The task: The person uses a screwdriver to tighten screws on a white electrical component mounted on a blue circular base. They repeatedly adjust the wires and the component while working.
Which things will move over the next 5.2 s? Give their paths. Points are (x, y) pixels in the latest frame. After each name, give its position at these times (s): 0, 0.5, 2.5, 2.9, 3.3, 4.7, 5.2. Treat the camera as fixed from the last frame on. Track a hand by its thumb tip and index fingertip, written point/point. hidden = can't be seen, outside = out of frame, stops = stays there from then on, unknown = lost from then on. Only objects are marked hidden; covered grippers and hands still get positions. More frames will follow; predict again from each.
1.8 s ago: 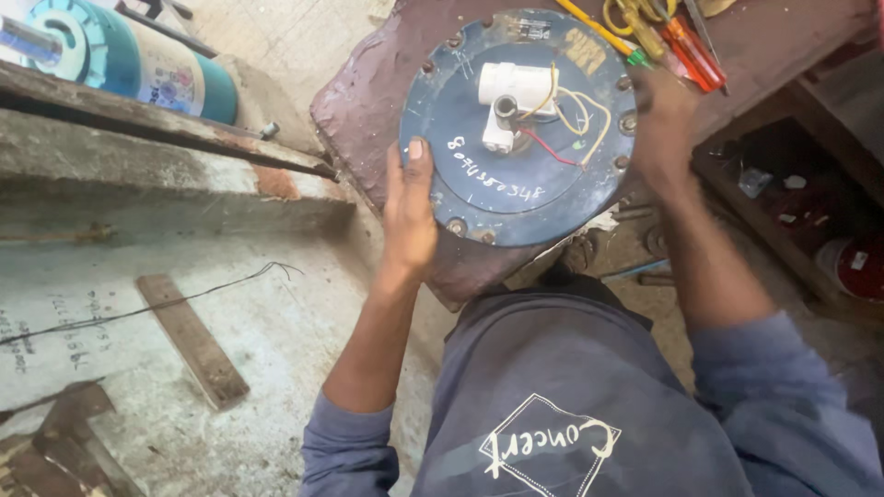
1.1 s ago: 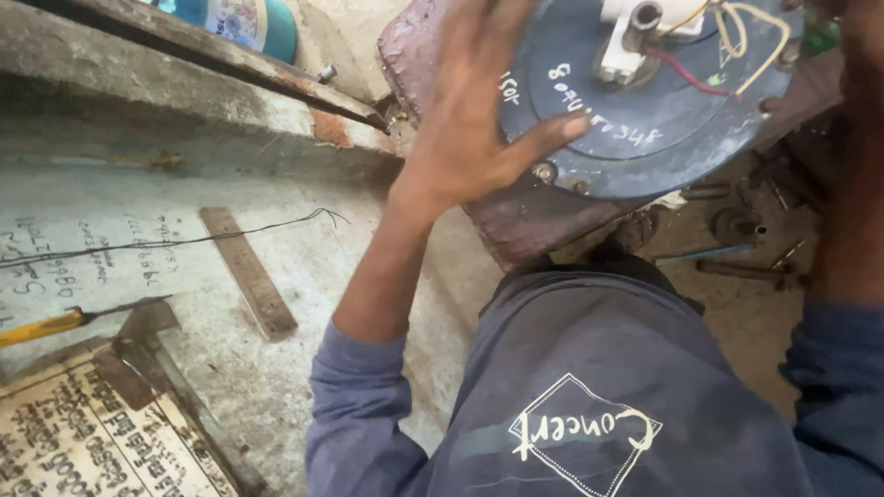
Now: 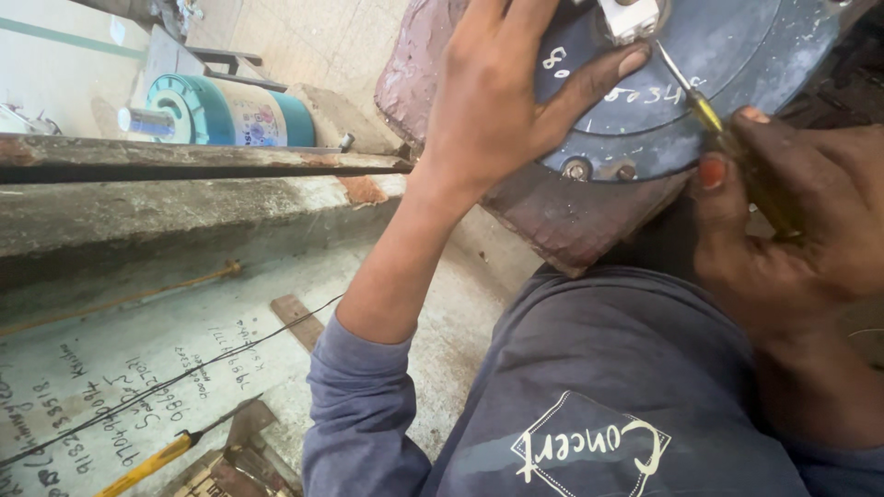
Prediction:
blue round fan motor with white capacitor and wires: (677, 58) (675, 62) (644, 31) (578, 26) (469, 89) stops
small screwdriver with translucent yellow handle: (732, 149) (718, 146) outside hidden hidden hidden hidden
left hand: (631, 58)/outside (629, 59)/outside (605, 49)/outside (566, 92)/outside (638, 98)/(542, 99) (556, 140)/(522, 141) (524, 158)/(527, 125)
right hand: (725, 173)/(750, 133) (716, 163)/(737, 126) (855, 133)/outside outside outside (603, 111)/(545, 101) (632, 95)/(573, 83)

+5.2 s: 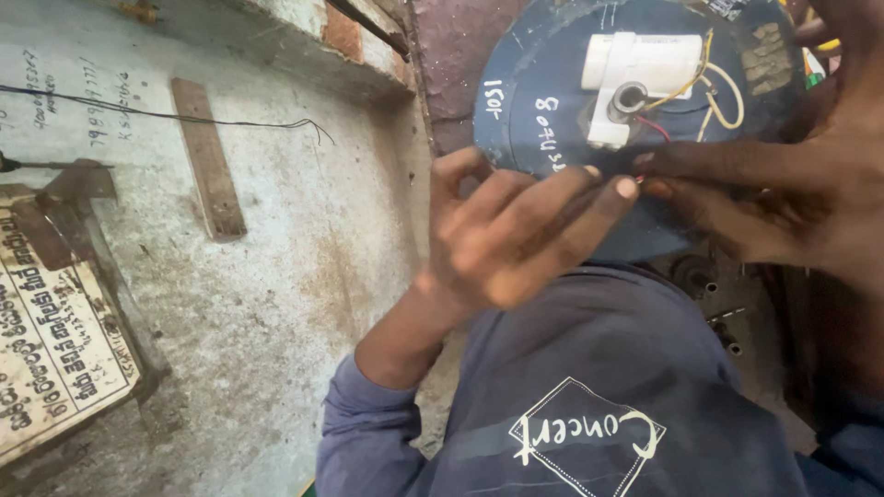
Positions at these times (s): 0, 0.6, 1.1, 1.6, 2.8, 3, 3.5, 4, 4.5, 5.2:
blue round fan motor with white capacitor and wires: (635, 121) (660, 130) (644, 148) (650, 153) (667, 139) (666, 140) (669, 123) (671, 121) (684, 118) (684, 119)
left hand: (592, 198)/(634, 183) (617, 202)/(626, 183) (626, 215)/(636, 188) (638, 200)/(636, 179) (632, 204)/(653, 132) (616, 178)/(651, 92) (601, 167)/(648, 102) (613, 173)/(654, 103) (615, 169)/(650, 94) (627, 173)/(650, 95)
right hand: (684, 203)/(655, 151) (674, 215)/(676, 174) (690, 188)/(659, 169) (691, 192)/(677, 165) (697, 216)/(695, 183) (687, 218)/(679, 178) (681, 181)/(695, 154) (671, 189)/(707, 158) (664, 196)/(700, 150) (674, 173)/(694, 138)

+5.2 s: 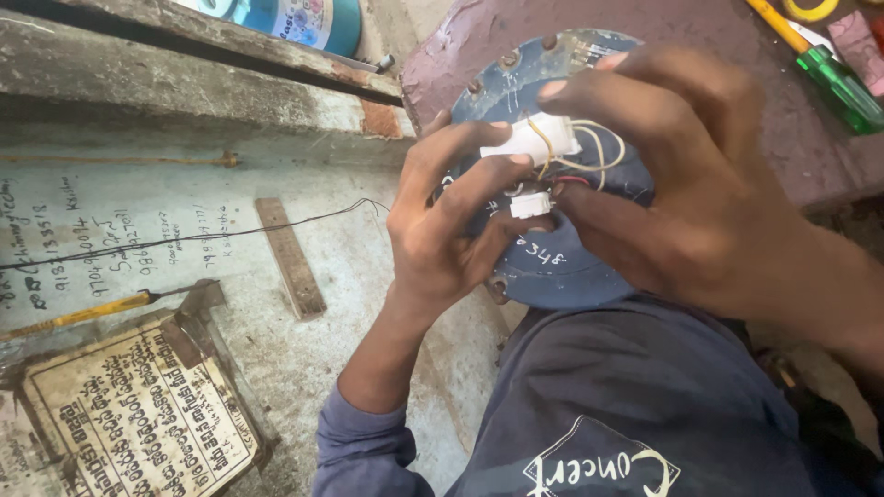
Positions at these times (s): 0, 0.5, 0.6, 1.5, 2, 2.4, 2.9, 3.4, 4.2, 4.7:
blue round fan motor with white capacitor and wires: (566, 166) (568, 200) (568, 209) (559, 236) (572, 250) stops
small screwdriver with translucent yellow handle: hidden (703, 225) (714, 226) (789, 232) (635, 310) (626, 301) (621, 299) (615, 309) (607, 307) (608, 301)
left hand: (544, 216)/(515, 160) (545, 243)/(465, 51) (548, 254)/(491, 25) (536, 273)/(625, 86) (533, 267)/(624, 176) (549, 266)/(617, 164) (552, 255)/(618, 164) (555, 246)/(596, 155) (565, 251)/(577, 160) (573, 253)/(592, 150)
right hand: (571, 214)/(568, 186) (727, 188)/(741, 166) (807, 140)/(836, 118) (792, 242)/(783, 206) (642, 340)/(651, 319) (650, 335)/(639, 315) (652, 341)/(632, 317) (618, 338)/(618, 325) (602, 334)/(619, 316) (612, 327)/(619, 318)

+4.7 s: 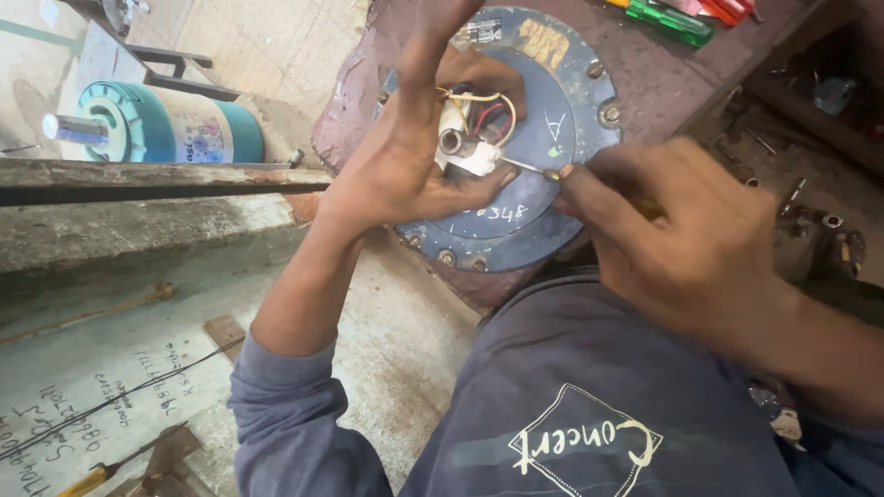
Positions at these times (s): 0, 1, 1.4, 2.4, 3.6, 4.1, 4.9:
blue round fan motor with white capacitor and wires: (497, 138) (495, 146) (485, 154) (523, 129) (523, 126) (521, 125) (518, 121)
small screwdriver with translucent yellow handle: (558, 177) (549, 174) (563, 188) (569, 168) (599, 183) (600, 176) (595, 153)
left hand: (513, 161)/outside (511, 166)/outside (504, 177)/(451, 30) (525, 152)/(449, 23) (523, 152)/outside (519, 147)/outside (517, 143)/(437, 17)
right hand: (574, 199)/(570, 178) (581, 210)/(577, 177) (564, 212)/(560, 174) (585, 196)/(576, 154) (588, 193)/(592, 158) (596, 198)/(599, 156) (609, 177)/(613, 155)

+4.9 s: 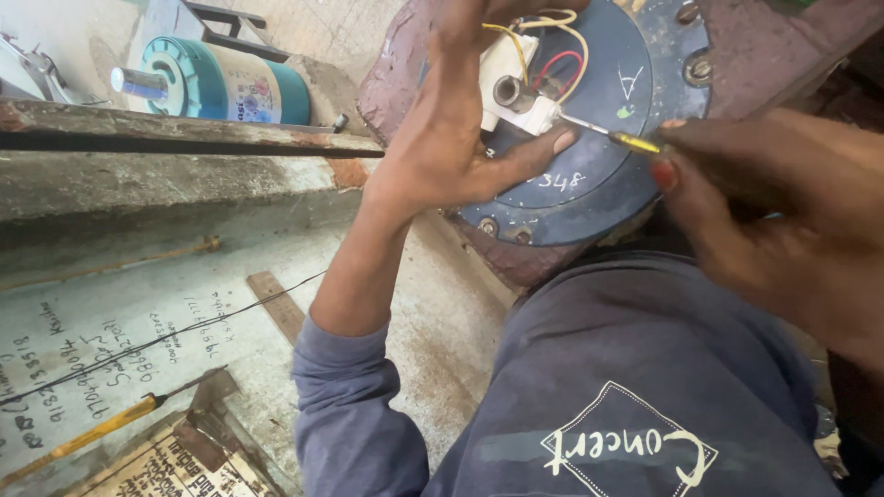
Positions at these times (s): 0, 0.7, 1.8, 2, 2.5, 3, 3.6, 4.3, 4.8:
blue round fan motor with white capacitor and wires: (569, 108) (552, 107) (516, 116) (510, 123) (497, 132) (513, 128) (533, 125) (545, 128) (542, 128)
left hand: (565, 131)/outside (562, 148)/(441, 61) (534, 131)/(526, 120) (547, 142)/(516, 119) (506, 168)/(495, 146) (523, 143)/(518, 150) (530, 151)/(472, 100) (545, 154)/(488, 96) (551, 156)/(491, 95)
right hand: (666, 176)/(673, 153) (732, 57)/(730, 18) (571, 119)/(543, 83) (573, 123)/(533, 90) (567, 124)/(523, 115) (573, 126)/(530, 114) (573, 136)/(543, 110) (575, 132)/(575, 116) (571, 136)/(551, 121)

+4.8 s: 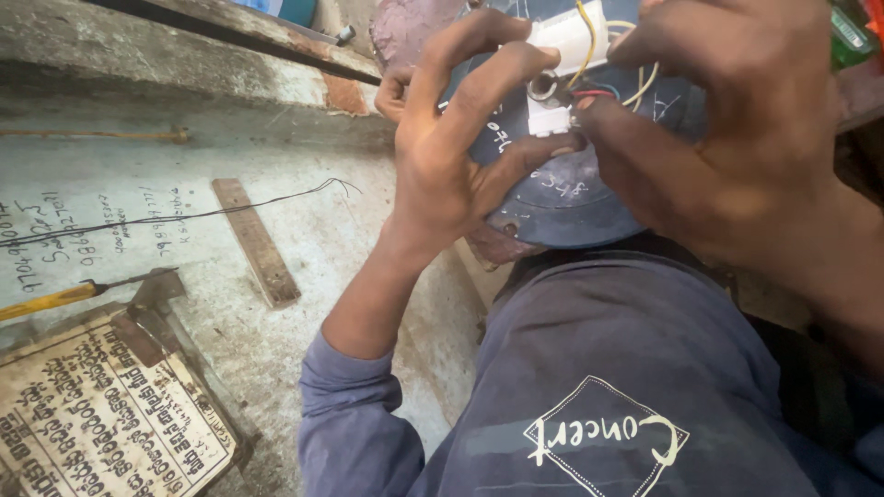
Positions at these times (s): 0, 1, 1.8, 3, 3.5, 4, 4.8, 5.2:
blue round fan motor with white capacitor and wires: (573, 113) (591, 109) (583, 101) (591, 99) (606, 93) (625, 96) stops
small screwdriver with translucent yellow handle: hidden hidden hidden hidden (697, 169) (653, 150) (656, 160) (663, 155)
left hand: (569, 146)/(532, 59) (571, 179)/(639, 73) (577, 162)/(623, 29) (587, 67)/(589, 6) (617, 37)/(611, 13) (629, 34)/(621, 18) (640, 29)/(625, 17) (640, 24)/(623, 6)
right hand: (602, 132)/(590, 110) (720, 78)/(741, 55) (623, 109)/(652, 64) (704, 80)/(706, 57) (708, 203)/(735, 164) (667, 195)/(681, 158) (679, 195)/(659, 168) (671, 191)/(689, 166)

